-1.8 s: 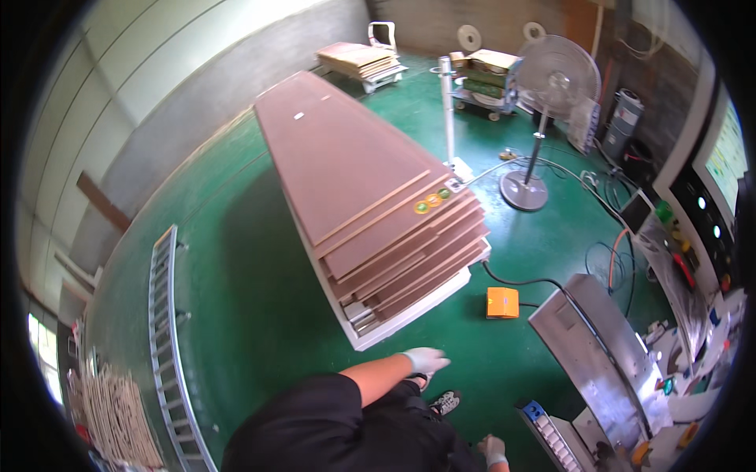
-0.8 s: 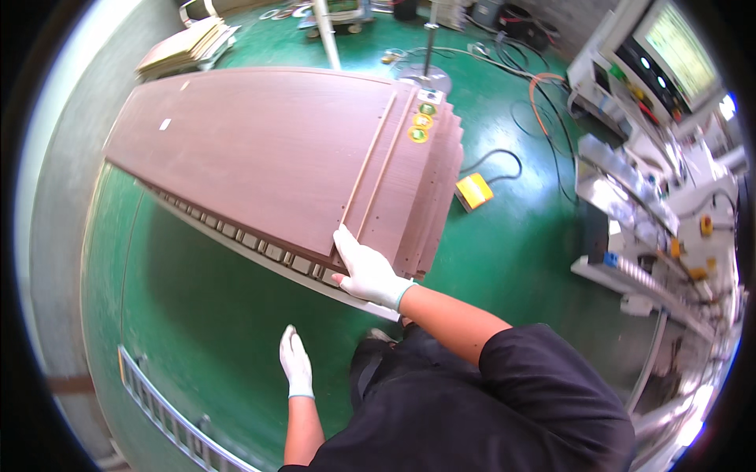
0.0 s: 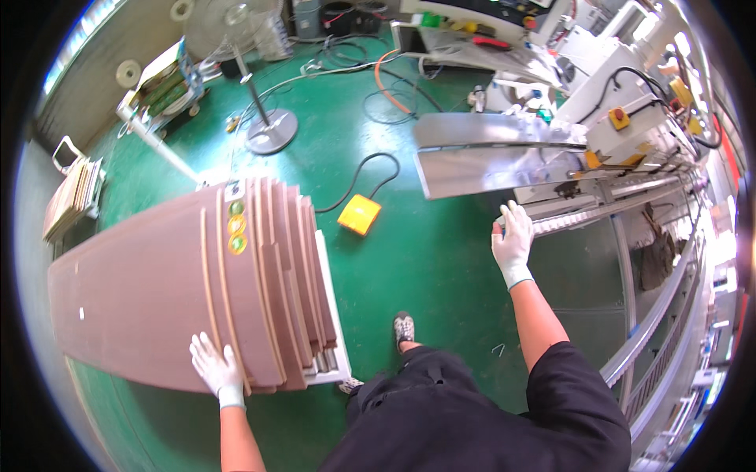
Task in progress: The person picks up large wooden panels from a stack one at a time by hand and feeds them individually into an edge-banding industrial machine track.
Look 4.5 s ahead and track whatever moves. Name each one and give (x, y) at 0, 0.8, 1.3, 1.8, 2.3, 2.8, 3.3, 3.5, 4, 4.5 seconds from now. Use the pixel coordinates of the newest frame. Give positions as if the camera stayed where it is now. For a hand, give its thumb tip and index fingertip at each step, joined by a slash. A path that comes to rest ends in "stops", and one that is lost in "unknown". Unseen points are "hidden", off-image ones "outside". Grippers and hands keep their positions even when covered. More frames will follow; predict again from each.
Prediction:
left hand: (226, 349)/(200, 334) (226, 356)/(201, 341) (224, 359)/(199, 344) (227, 351)/(201, 338) (234, 350)/(208, 336) (233, 347)/(207, 334) (225, 344)/(198, 332) (225, 346)/(198, 335) (215, 353)/(192, 340) (210, 343)/(190, 332)
right hand: (497, 225)/(506, 208) (513, 216)/(517, 215) (512, 216)/(516, 214) (517, 213)/(523, 211) (520, 208)/(524, 208) (525, 208)/(529, 210) (531, 200)/(535, 205) (526, 203)/(534, 203) (516, 205)/(521, 204) (509, 227)/(515, 217)

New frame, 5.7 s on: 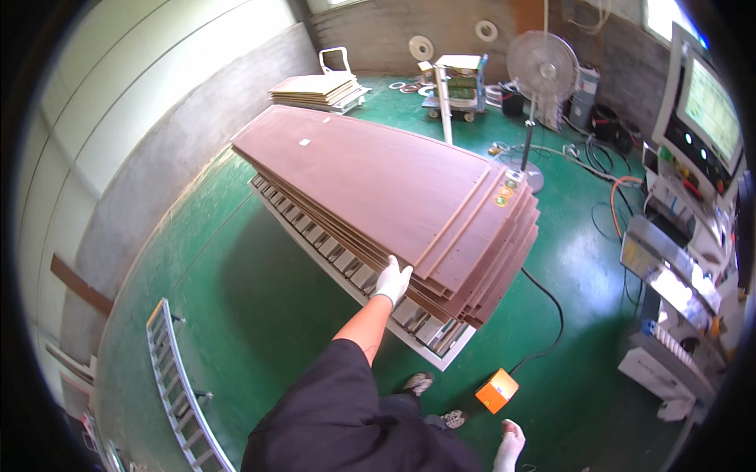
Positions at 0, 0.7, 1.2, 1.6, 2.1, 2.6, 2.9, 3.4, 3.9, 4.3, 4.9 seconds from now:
notched brown wooden panel: (360, 177) (339, 167) (320, 179) (337, 187) (312, 229) (297, 270) (267, 261) (285, 264) (298, 298) (321, 355) (386, 464)
left hand: (411, 269)/(389, 256) (260, 366)/(260, 372) (293, 280)/(291, 287) (310, 223)/(318, 227) (277, 265)/(289, 268) (261, 281)/(280, 290) (248, 307)/(266, 318) (240, 307)/(254, 322) (257, 294)/(270, 307) (293, 276)/(307, 286) (379, 350)/(393, 364)
right hand: (512, 423)/(505, 423) (447, 257)/(468, 248) (398, 311)/(416, 304) (393, 302)/(398, 302) (329, 377)/(332, 379) (314, 464)/(324, 457) (361, 461)/(377, 465) (348, 344)/(363, 361) (340, 450)/(342, 462) outside outside

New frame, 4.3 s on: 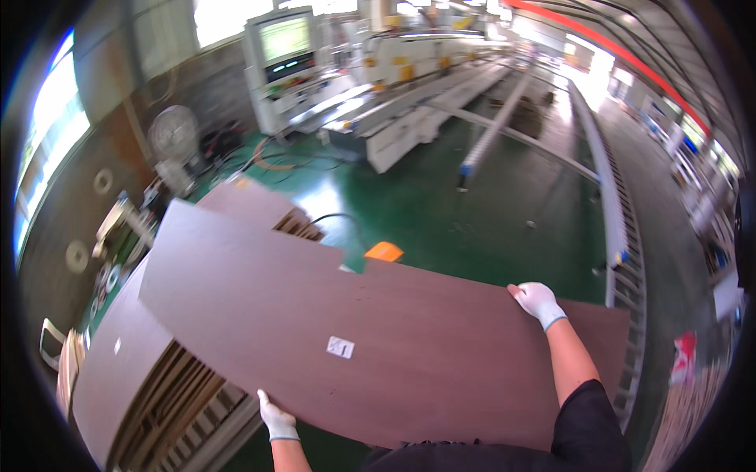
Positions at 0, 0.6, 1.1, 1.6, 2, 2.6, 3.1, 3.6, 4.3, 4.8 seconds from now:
notched brown wooden panel: (343, 330) (452, 209) (459, 160) (462, 139) (461, 123) (417, 138) (386, 90) (385, 89) (377, 98) (389, 88)
left hand: (258, 390)/(270, 379) (334, 289)/(348, 284) (376, 229)/(385, 232) (399, 209)/(405, 210) (417, 189)/(420, 196) (354, 146)/(347, 141) (324, 141)/(318, 136) (330, 140)/(325, 131) (337, 137)/(334, 129) (350, 127)/(344, 121)
right hand: (511, 287)/(520, 300) (568, 230)/(573, 244) (561, 215)/(566, 230) (545, 193)/(550, 206) (544, 178)/(548, 184) (517, 216)/(522, 215) (476, 204)/(465, 202) (486, 193)/(476, 196) (481, 186)/(480, 197) (482, 193)/(490, 198)

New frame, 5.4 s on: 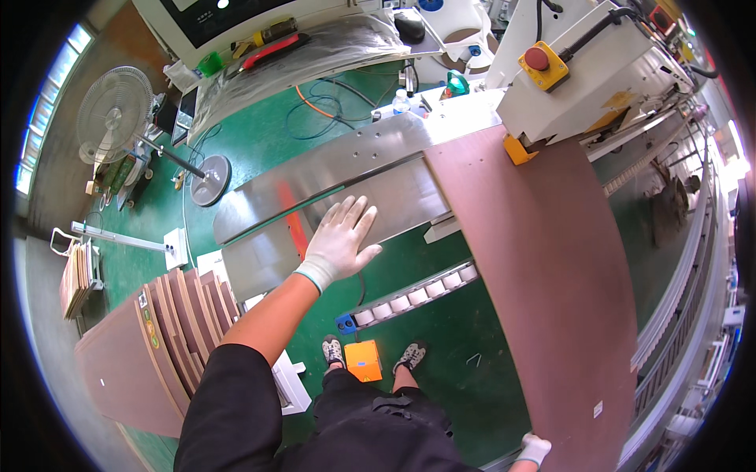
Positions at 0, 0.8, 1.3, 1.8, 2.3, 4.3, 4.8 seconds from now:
notched brown wooden panel: (561, 295) (577, 415) (577, 415) (577, 415) (577, 415) hidden hidden
metal pedestal fan: (144, 142) (144, 142) (144, 142) (144, 142) (144, 142) (162, 136) (157, 145)
left hand: (377, 245)/(371, 207) (423, 309)/(425, 281) (268, 464)/(269, 464) (310, 431)/(315, 426) (175, 391)/(167, 393) (147, 348)/(142, 364) (148, 346)/(141, 359)
right hand: (548, 436)/(549, 426) (446, 414)/(434, 410) (424, 403)/(420, 402) (377, 380)/(377, 381) (348, 335)/(349, 334) (165, 128)/(166, 128) (160, 135)/(161, 135)

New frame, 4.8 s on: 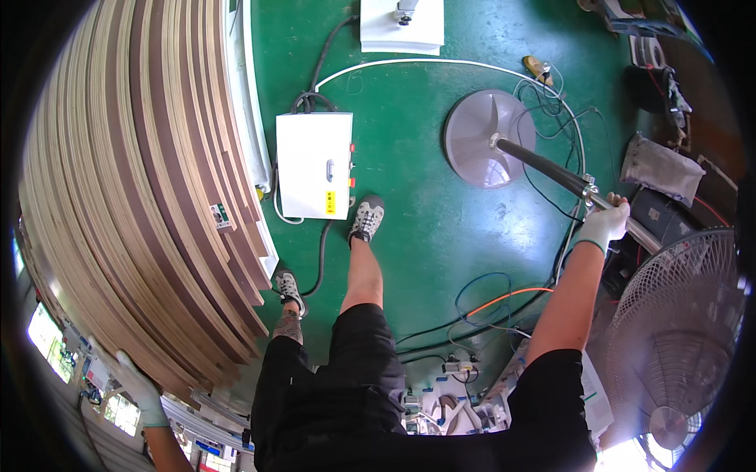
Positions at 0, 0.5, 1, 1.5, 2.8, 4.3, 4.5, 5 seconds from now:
grooved brown wooden panel: (44, 162) (44, 162) (44, 162) (44, 162) (44, 162) hidden (42, 203) (54, 274)
metal pedestal fan: (608, 209) (622, 225) (630, 302) stops
left hand: (116, 348)/(90, 338) (116, 345)/(91, 336) (128, 324)/(99, 313) (196, 387)/(178, 372) (140, 312)/(141, 305) (86, 308)/(87, 295) (87, 304)/(89, 291) (72, 215)/(74, 223)
right hand: (623, 202)/(622, 198) (617, 197)/(616, 199) (363, 269)/(382, 256) (251, 403)/(248, 389) (126, 327)/(123, 325) (93, 295)/(95, 284) (91, 303)/(94, 291) (119, 350)/(121, 338)

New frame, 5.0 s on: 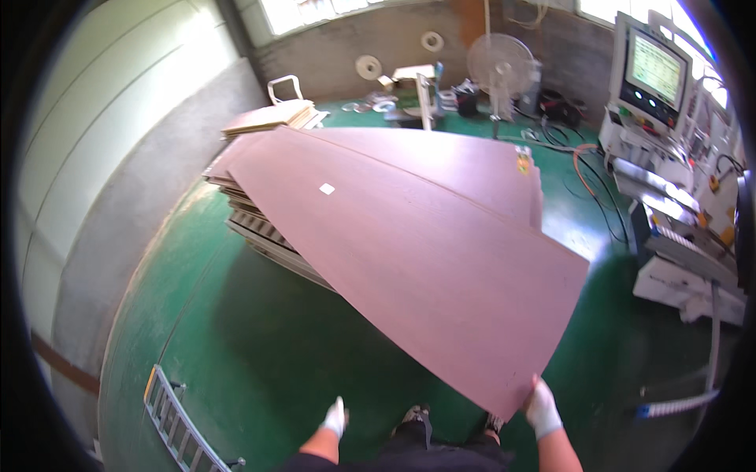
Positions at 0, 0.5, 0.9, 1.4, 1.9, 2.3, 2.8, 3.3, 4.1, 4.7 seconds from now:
grooved brown wooden panel: (408, 248) (402, 293) (469, 342) (534, 373) (537, 370) (534, 364) (506, 336) (555, 346) (603, 393) (620, 381)
left hand: (337, 399)/(342, 413) (310, 298)/(334, 300) (343, 367)/(371, 361) (363, 349)/(384, 346) (415, 400)/(438, 395) (468, 435)/(482, 433) (378, 369)/(399, 362) (410, 325)/(433, 323) (516, 316)/(529, 327) (553, 347)/(557, 356)
right hand: (531, 373)/(519, 371) (480, 429)/(476, 427) outside outside unknown

